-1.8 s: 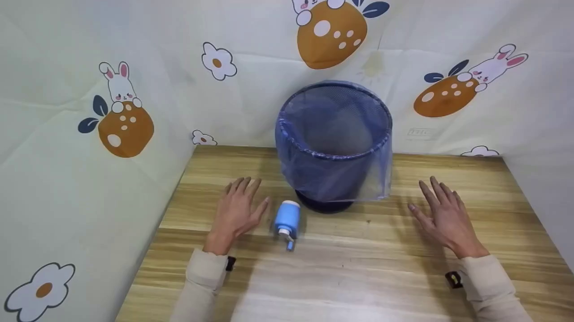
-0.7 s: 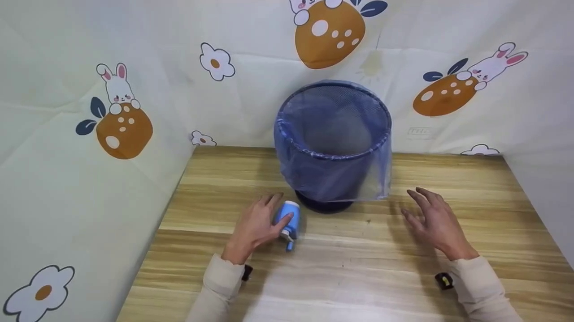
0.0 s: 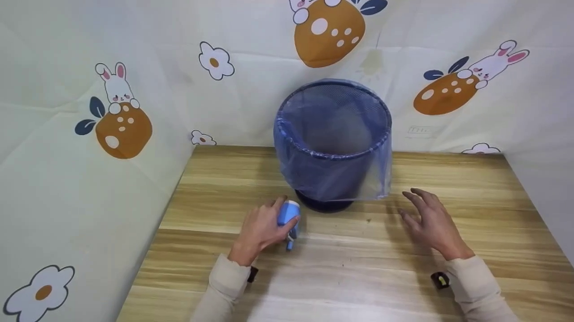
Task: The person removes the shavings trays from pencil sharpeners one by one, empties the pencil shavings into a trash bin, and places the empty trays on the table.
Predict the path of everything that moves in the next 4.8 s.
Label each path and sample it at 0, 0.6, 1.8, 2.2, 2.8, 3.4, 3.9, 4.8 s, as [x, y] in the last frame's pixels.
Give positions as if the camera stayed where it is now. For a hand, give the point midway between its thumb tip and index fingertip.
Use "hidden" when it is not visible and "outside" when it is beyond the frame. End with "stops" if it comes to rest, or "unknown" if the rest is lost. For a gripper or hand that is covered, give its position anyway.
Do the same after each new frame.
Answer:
blue and white pencil sharpener: [288, 219] [289, 219] [296, 219] [298, 219] [304, 221] [311, 223] [316, 224] [322, 226]
left hand: [288, 211] [289, 213] [297, 218] [297, 219] [306, 219] [315, 221] [319, 222] [326, 223]
right hand: [399, 205] [397, 207] [388, 213] [387, 215] [383, 216] [378, 215] [371, 217] [355, 229]

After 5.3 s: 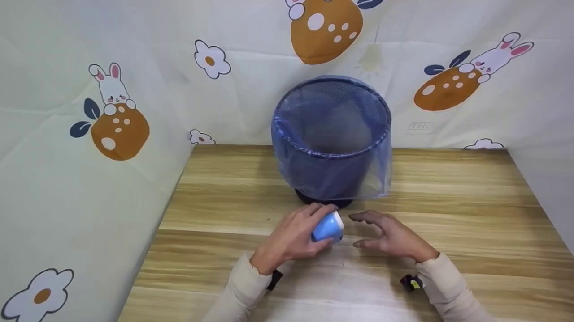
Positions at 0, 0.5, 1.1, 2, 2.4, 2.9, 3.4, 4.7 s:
left hand: [331, 226] [335, 227] [337, 231] [338, 235] [338, 236] [339, 235] [340, 236] [334, 236]
right hand: [349, 234] [343, 234] [337, 237] [336, 240] [335, 239] [337, 238] [338, 240] [344, 238]

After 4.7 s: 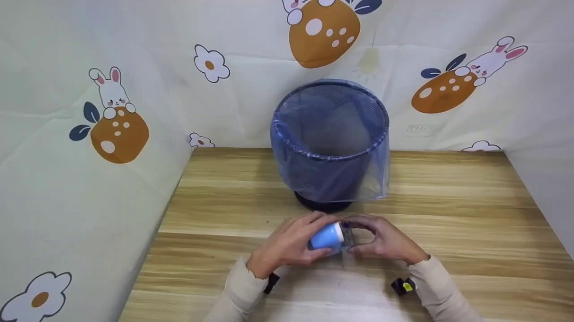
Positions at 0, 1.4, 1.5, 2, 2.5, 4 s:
blue and white pencil sharpener: [326, 238] [319, 235] [319, 235] [318, 233] [315, 231] [305, 228]
left hand: [333, 238] [325, 235] [324, 234] [324, 234] [320, 232] [309, 228]
right hand: [342, 239] [348, 237] [348, 236] [347, 236] [350, 236] [357, 234]

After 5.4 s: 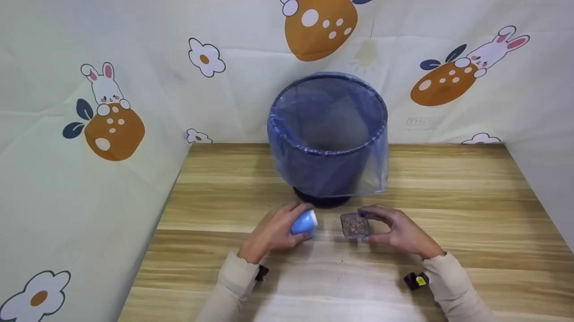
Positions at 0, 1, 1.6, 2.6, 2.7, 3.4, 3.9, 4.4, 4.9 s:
clear plastic shavings tray: [355, 225] [357, 224] [361, 223] [373, 214] [376, 212] [388, 208] [395, 201] [397, 189] [395, 175]
brown pencil shavings: [355, 227] [357, 226] [361, 224] [373, 215] [376, 213] [388, 209] [394, 202] [395, 190] [394, 176]
left hand: [308, 224] [307, 220] [307, 203] [313, 171] [312, 168] [316, 162] stops
right hand: [359, 229] [360, 227] [364, 226] [377, 219] [381, 218] [391, 213] [399, 206] [401, 194] [401, 181]

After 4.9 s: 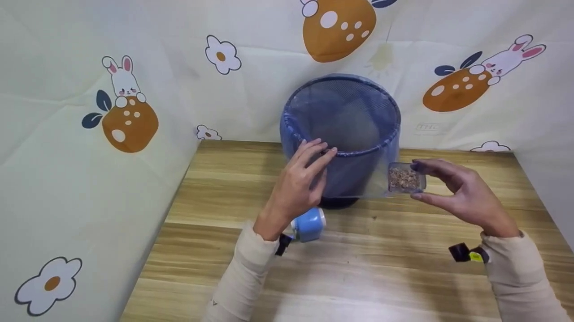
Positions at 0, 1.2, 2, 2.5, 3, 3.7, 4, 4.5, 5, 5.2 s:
clear plastic shavings tray: [406, 178] [397, 141] [373, 124] [364, 116] [360, 115] [354, 112] stops
brown pencil shavings: [405, 179] [394, 141] [372, 124] [363, 117] [359, 116] [353, 112] stops
right hand: [412, 184] [402, 147] [380, 130] [369, 122] [366, 119] [358, 115] stops

